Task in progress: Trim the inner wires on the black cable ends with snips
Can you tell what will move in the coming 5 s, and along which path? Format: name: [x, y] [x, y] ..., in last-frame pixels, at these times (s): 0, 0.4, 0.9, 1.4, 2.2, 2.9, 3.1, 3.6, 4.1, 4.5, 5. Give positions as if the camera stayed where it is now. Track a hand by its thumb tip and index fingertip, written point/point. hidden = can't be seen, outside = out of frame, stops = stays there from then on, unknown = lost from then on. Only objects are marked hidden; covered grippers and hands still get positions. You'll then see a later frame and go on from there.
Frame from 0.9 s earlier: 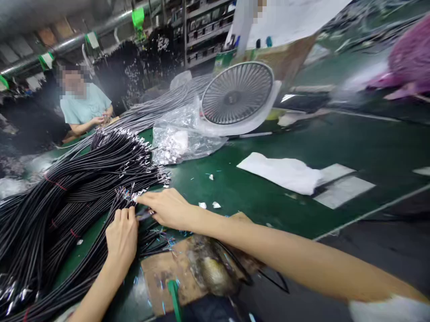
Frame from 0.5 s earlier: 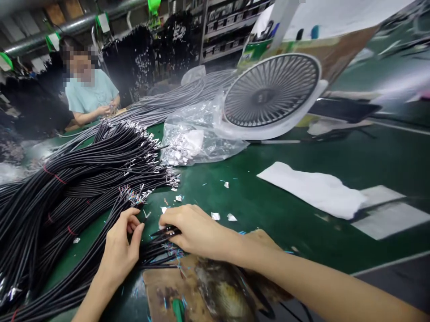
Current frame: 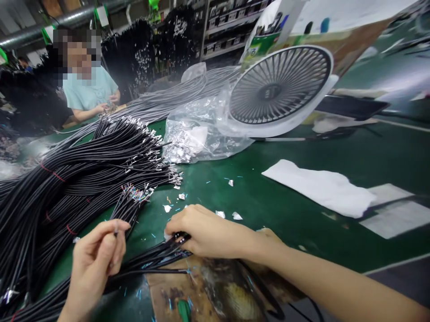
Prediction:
black thread snips: [180, 237] [163, 217] [173, 237] [168, 221] [171, 227] [170, 228] [169, 228] [169, 236] [184, 255] [171, 228] [171, 226]
black cable with colored inner wires: [113, 237] [133, 239] [136, 242] [127, 240] [139, 239] [139, 240] [139, 241] [143, 242] [140, 244] [141, 241] [136, 238]
left hand: [118, 229]/[131, 223] [140, 236]/[149, 231] [144, 238]/[153, 234] [140, 232]/[145, 231] [144, 238]/[150, 229] [145, 236]/[151, 231] [143, 236]/[151, 231] [142, 239]/[155, 234] [144, 240]/[151, 260] [148, 232]/[149, 252] [143, 231]/[144, 251]
right hand: [180, 239]/[174, 245] [144, 223]/[162, 240] [157, 235]/[168, 248] [163, 221]/[164, 218] [165, 226]/[157, 221] [169, 226]/[159, 224] [169, 226]/[160, 223] [165, 231]/[163, 233] [163, 239]/[163, 243] [159, 229]/[152, 234] [151, 222]/[142, 227]

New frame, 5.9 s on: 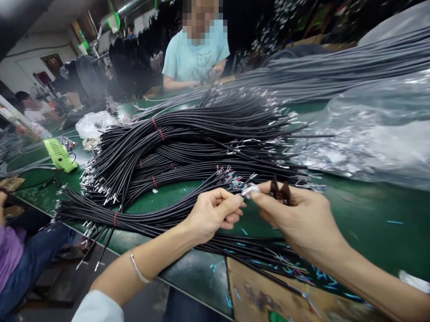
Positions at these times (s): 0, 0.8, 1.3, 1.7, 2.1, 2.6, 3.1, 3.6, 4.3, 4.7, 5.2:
black thread snips: [280, 193] [292, 210] [291, 209] [308, 210] [327, 210] [305, 204] [322, 227] [331, 230] [312, 215] [334, 246] [341, 228]
black cable with colored inner wires: [235, 198] [235, 201] [256, 223] [268, 230] [228, 190] [232, 201] [261, 213] [261, 211] [254, 214] [260, 226] [253, 216]
left hand: [256, 198]/[239, 207] [248, 198]/[242, 206] [251, 223]/[253, 230] [277, 234]/[269, 236] [243, 192]/[246, 183] [244, 200]/[250, 201] [266, 210]/[264, 227] [275, 210]/[270, 231] [279, 216]/[280, 227] [307, 234]/[256, 246] [285, 208]/[272, 239]
right hand: [246, 187]/[252, 200] [271, 199]/[267, 212] [274, 218]/[295, 235] unknown

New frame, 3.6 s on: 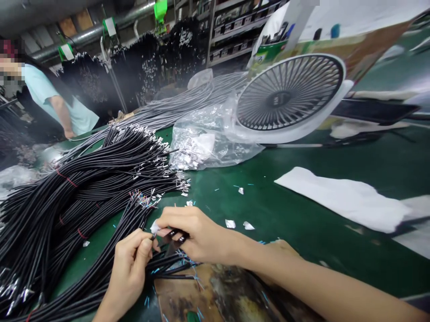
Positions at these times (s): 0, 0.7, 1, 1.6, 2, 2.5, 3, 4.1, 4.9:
black thread snips: [175, 237] [172, 225] [175, 251] [175, 234] [175, 232] [170, 239] [175, 236] [168, 225] [169, 239]
black cable with colored inner wires: [144, 241] [144, 245] [145, 257] [140, 249] [140, 247] [137, 239] [134, 250] [122, 249] [126, 255]
left hand: [151, 236]/[160, 251] [154, 239]/[162, 245] [167, 247]/[155, 273] [147, 236]/[163, 258] [151, 237]/[154, 237] [145, 236]/[149, 246] [146, 242]/[149, 245] [134, 237]/[136, 239] [136, 244]/[139, 245]
right hand: [172, 234]/[163, 241] [167, 228]/[164, 236] [169, 247]/[163, 259] [154, 230]/[158, 247] [156, 230]/[156, 240] [162, 237]/[158, 242] [161, 232]/[156, 239] [157, 233]/[147, 212] [155, 235]/[150, 245]

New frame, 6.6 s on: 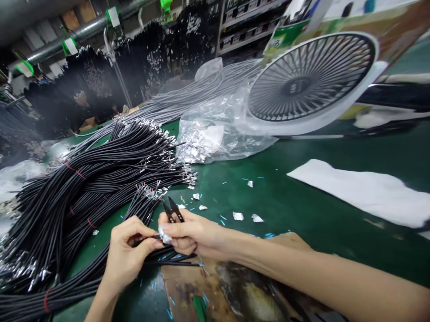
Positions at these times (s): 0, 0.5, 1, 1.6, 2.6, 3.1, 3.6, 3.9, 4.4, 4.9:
black thread snips: [173, 211] [173, 204] [185, 204] [184, 215] [180, 207] [185, 214] [179, 223] stops
black cable with colored inner wires: [144, 239] [149, 238] [141, 235] [150, 237] [148, 239] [145, 234] [136, 235] [137, 235] [139, 238] [141, 237]
left hand: [161, 236]/[158, 244] [156, 230]/[154, 243] [151, 228]/[153, 242] [155, 233]/[154, 244] [155, 233]/[160, 252] [147, 232]/[152, 225] [140, 231]/[148, 229] [142, 232]/[148, 228] [147, 233]/[147, 228] [144, 227]/[151, 247]
right hand: [161, 228]/[171, 234] [168, 206]/[182, 214] [165, 206]/[175, 218] [170, 217]/[172, 228] [165, 222]/[178, 229] [161, 222]/[173, 229] [164, 220]/[163, 236] [163, 220]/[161, 234] stops

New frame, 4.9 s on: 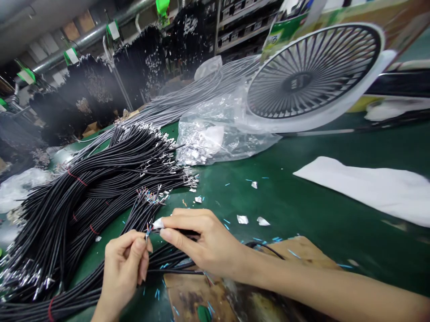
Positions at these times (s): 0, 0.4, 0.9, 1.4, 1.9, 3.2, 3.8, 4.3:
black thread snips: [178, 233] [182, 241] [176, 225] [179, 220] [206, 184] [181, 225] [175, 234] [175, 216]
black cable with colored inner wires: [142, 244] [149, 249] [147, 253] [151, 246] [150, 245] [150, 250] stops
left hand: [144, 234]/[153, 254] [153, 242]/[161, 262] [159, 247]/[161, 258] [161, 240]/[157, 249] [159, 239]/[158, 254] [160, 243]/[159, 255] [159, 243]/[159, 254] [157, 241]/[159, 248]
right hand: [163, 229]/[160, 239] [163, 247]/[172, 249] [163, 244]/[174, 252] [163, 228]/[179, 245] [186, 181]/[193, 204] [161, 222]/[180, 235] [173, 234]/[167, 238] [165, 227]/[180, 237]

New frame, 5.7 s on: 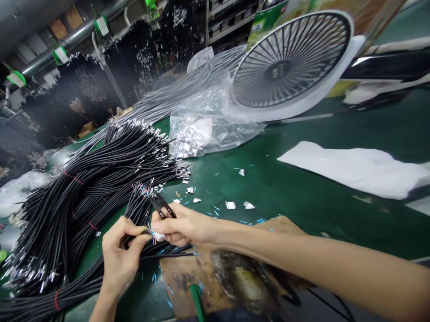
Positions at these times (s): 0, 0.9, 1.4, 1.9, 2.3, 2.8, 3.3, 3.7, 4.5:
black thread snips: [163, 207] [174, 191] [170, 208] [164, 207] [166, 207] [187, 171] [168, 219] stops
left hand: [148, 228]/[143, 238] [146, 230]/[147, 236] [149, 233]/[152, 237] [145, 228]/[147, 253] [153, 231]/[152, 236] [142, 230]/[144, 250] [137, 231]/[140, 239] stops
right hand: [154, 225]/[163, 230] [159, 189]/[164, 196] [153, 214]/[165, 221] [148, 219]/[163, 225] [155, 210]/[165, 216] [163, 181]/[168, 190] [152, 219]/[156, 231] [152, 220]/[160, 234] [152, 219]/[148, 225]

